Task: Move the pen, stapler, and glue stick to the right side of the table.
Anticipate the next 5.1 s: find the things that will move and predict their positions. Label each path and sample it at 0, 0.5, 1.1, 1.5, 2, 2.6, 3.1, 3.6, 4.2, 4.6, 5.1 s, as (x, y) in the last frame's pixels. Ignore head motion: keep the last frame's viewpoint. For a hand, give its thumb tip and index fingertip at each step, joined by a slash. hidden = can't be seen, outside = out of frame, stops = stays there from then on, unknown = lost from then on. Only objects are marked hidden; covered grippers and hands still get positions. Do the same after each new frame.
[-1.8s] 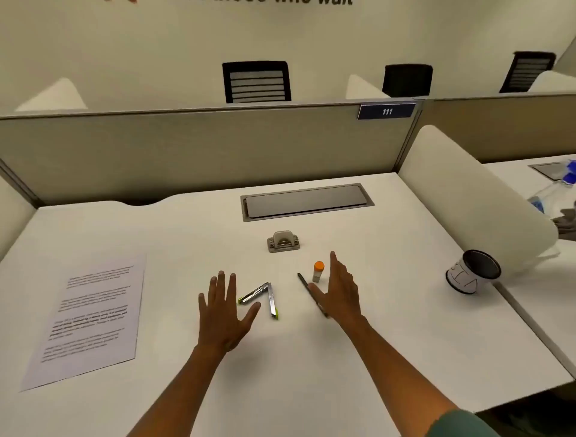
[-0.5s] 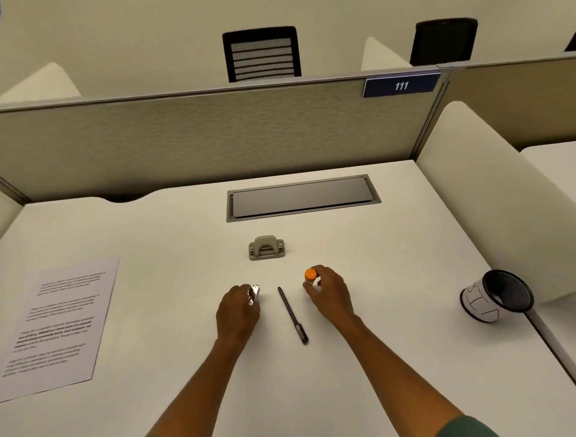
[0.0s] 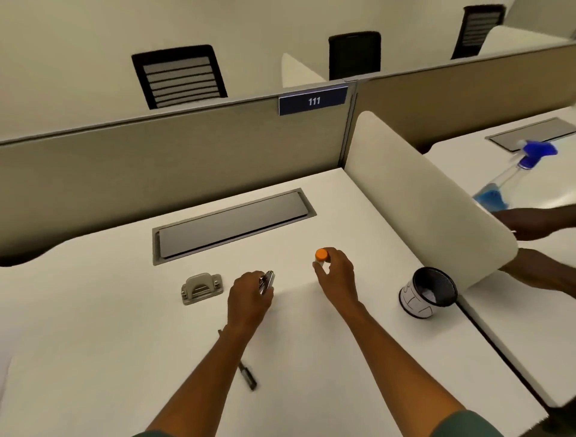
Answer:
silver stapler with green tips: (266, 282) (322, 246) (338, 240) (338, 240) (333, 243) stops
glue stick with orange cap: (322, 258) (366, 234) stops
black pen: (241, 366) (241, 366) (241, 366) (241, 366) (241, 366) (241, 366) (241, 366) (231, 346) (316, 288) (354, 263) (355, 248)
left hand: (269, 284)/(265, 286) (322, 249)/(318, 252) (337, 240)/(333, 243) (345, 246)/(335, 231) (315, 266)/(295, 236) (215, 337)/(187, 301) (148, 396)/(121, 358) (171, 395)/(147, 353) (271, 326)/(247, 286) (307, 293)/(286, 259) (315, 280)/(297, 250)
right hand: (316, 263)/(320, 254) (361, 239)/(364, 231) (366, 238)/(370, 234) (364, 243)/(383, 230) (329, 262)/(353, 244) (236, 330)/(259, 288) (215, 362)/(230, 323) (244, 360)/(241, 334) (329, 304)/(323, 288) (364, 278)/(359, 268) (363, 260)/(361, 254)

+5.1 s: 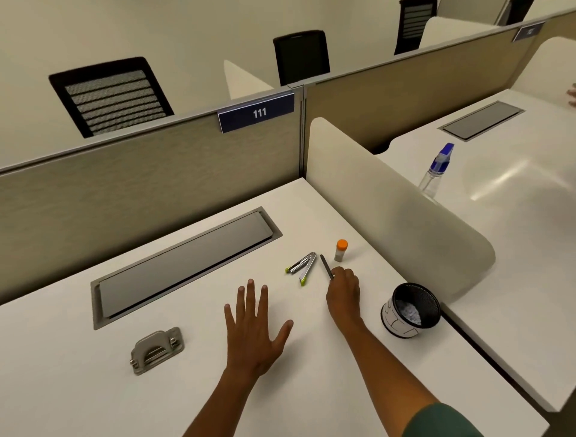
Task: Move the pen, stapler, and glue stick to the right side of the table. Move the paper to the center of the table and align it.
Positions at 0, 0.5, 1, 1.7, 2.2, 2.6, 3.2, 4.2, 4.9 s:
black pen: (328, 268) (324, 258) (329, 264) stops
left hand: (288, 321)/(263, 286) (284, 312)/(260, 282) (277, 304)/(251, 270) (191, 353)/(148, 314) outside outside outside outside outside
right hand: (339, 281)/(335, 274) (332, 270)/(330, 268) (301, 273)/(314, 258) (213, 318)/(238, 267) (100, 400)/(125, 327) outside outside outside outside

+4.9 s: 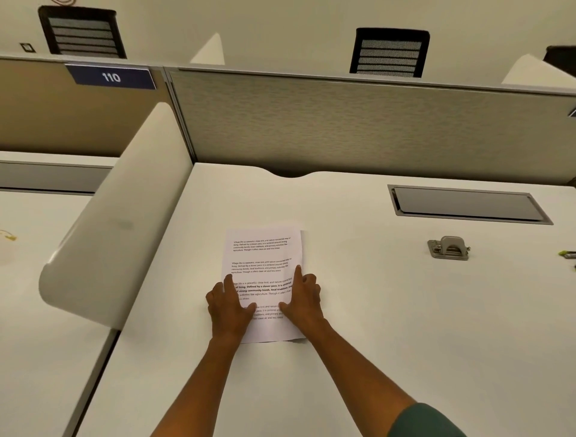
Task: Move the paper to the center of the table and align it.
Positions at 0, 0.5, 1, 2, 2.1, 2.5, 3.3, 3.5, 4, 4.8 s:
printed white paper: (264, 284) (267, 281) (272, 284) (330, 285) (342, 289) (397, 301) (483, 308) (491, 316) (491, 330) (478, 332)
left hand: (256, 304)/(231, 278) (256, 305)/(233, 275) (258, 296)/(231, 274) (301, 292)/(301, 287) (313, 295)/(313, 289) (372, 303)/(371, 295) (476, 307)/(471, 298) (488, 312)/(483, 304) (489, 314)/(482, 308) (466, 308)/(453, 300)
right hand: (279, 303)/(300, 265) (284, 281)/(312, 262) (300, 284)/(303, 279) (365, 291)/(365, 289) (378, 295)/(378, 294) (442, 313)/(443, 311) (551, 309)/(545, 300) (566, 299)/(560, 289) (556, 286)/(546, 277) (541, 300)/(532, 295)

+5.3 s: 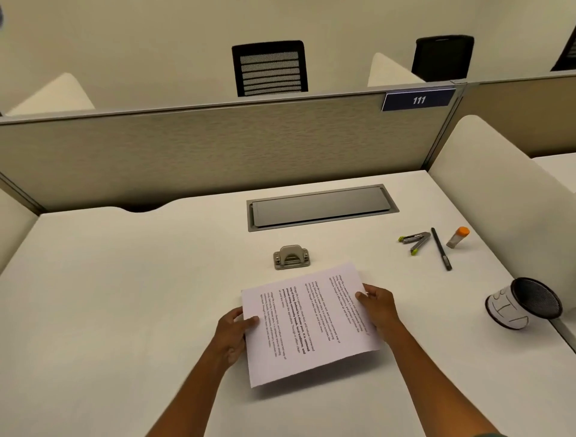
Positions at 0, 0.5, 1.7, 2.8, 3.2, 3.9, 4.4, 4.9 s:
printed white paper: (310, 322) (305, 318) (303, 305) (302, 301) (302, 300) stops
left hand: (261, 321)/(257, 312) (250, 316)/(239, 301) (250, 300)/(239, 286) (250, 297)/(242, 283) (251, 292)/(246, 282) (248, 290)/(241, 279) (246, 289)/(240, 277) (243, 290)/(240, 281)
right hand: (358, 294)/(355, 289) (356, 294)/(359, 282) (352, 282)/(354, 273) (350, 279)/(355, 271) (350, 278)/(357, 270) (348, 276)/(354, 268) stops

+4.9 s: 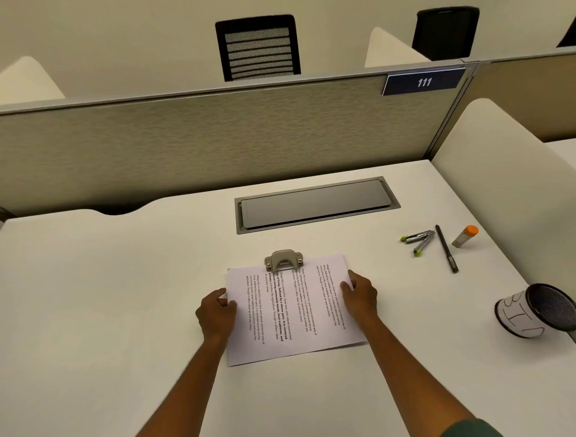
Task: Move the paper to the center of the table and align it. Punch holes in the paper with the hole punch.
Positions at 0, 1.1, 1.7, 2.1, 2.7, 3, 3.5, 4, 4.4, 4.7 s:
left hand: (231, 303)/(227, 293) (296, 230)/(288, 224) (304, 230)/(292, 231) (302, 230)/(290, 226) (301, 232)/(291, 213) (300, 233)/(290, 211) (301, 232)/(290, 211) (301, 226)/(286, 209) (245, 264)/(240, 259) (250, 272)/(247, 262)
right hand: (345, 282)/(350, 272) (343, 279)/(352, 268) (343, 277)/(352, 269) (343, 277)/(352, 269) (308, 295)/(313, 278) (304, 298)/(311, 283) (302, 301)/(308, 288) (302, 300)/(308, 289) (323, 274)/(325, 261) (324, 257)/(324, 246)

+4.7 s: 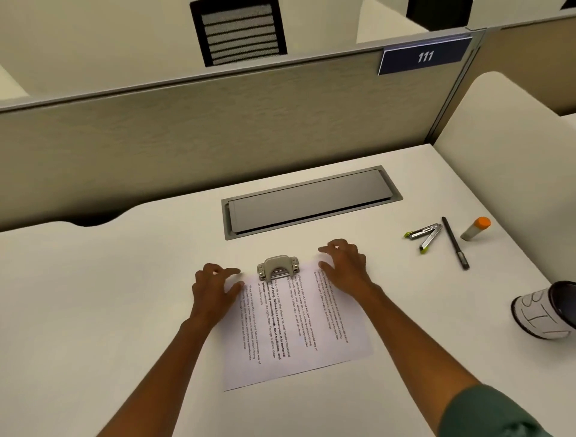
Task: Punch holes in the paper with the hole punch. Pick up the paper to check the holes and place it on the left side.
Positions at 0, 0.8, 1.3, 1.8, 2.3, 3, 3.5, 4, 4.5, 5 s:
printed white paper: (292, 318) (292, 324) (294, 342) (301, 379) (294, 421) outside outside outside outside (271, 436)
left hand: (241, 283)/(237, 272) (249, 279)/(247, 277) (249, 291)/(247, 294) (247, 322)/(245, 326) (230, 364)/(228, 367) (187, 425)/(190, 433) outside outside outside (219, 429)/(218, 435)
right hand: (322, 261)/(321, 249) (317, 262)/(318, 263) (318, 273)/(319, 275) (322, 298)/(320, 299) (313, 328)/(310, 328) (333, 409)/(334, 390) outside outside outside outside

